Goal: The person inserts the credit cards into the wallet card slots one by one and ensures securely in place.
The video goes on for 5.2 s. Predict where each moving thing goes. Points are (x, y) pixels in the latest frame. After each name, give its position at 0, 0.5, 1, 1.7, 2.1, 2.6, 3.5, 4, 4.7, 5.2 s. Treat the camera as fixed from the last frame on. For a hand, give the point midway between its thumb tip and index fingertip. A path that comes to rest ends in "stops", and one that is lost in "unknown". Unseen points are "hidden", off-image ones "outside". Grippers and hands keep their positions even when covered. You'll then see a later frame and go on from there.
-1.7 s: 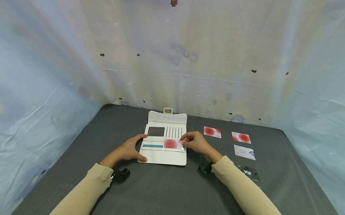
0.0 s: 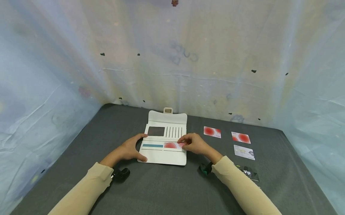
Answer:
right hand: (178, 146) (178, 146) (178, 147) (176, 148) (176, 149) (178, 146) (194, 146) (208, 149) (231, 161) (241, 168)

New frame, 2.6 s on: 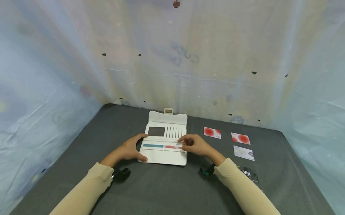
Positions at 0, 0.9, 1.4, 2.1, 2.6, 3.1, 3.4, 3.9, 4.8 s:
right hand: (178, 146) (194, 146) (208, 149) (231, 161) (240, 169) (243, 174) stops

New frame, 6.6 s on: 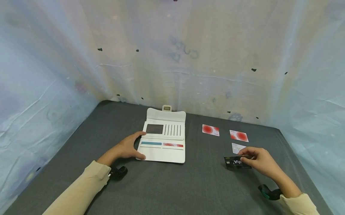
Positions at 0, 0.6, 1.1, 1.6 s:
black VIP card: (237, 162) (226, 154) (215, 148) hidden
right hand: (238, 158) (231, 153) (222, 146) unknown

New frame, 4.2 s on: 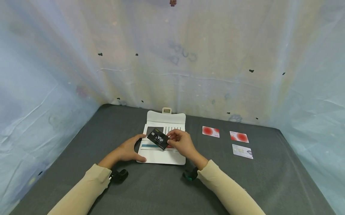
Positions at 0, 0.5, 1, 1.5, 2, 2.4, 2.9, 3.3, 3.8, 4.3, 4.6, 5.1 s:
black VIP card: (159, 139) (157, 138) (156, 139) (155, 140) (153, 141) (153, 142) stops
right hand: (165, 140) (162, 140) (161, 141) (161, 141) (159, 141) (157, 141) stops

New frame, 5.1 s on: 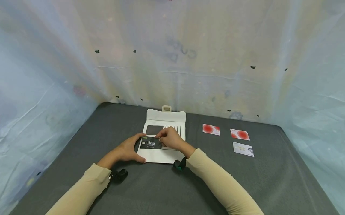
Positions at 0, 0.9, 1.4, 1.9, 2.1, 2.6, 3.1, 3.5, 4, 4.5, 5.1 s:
right hand: (155, 139) (155, 139) (155, 138) (155, 139) (155, 139) (155, 140) (154, 141) (153, 142) (154, 144) (153, 145) (153, 147)

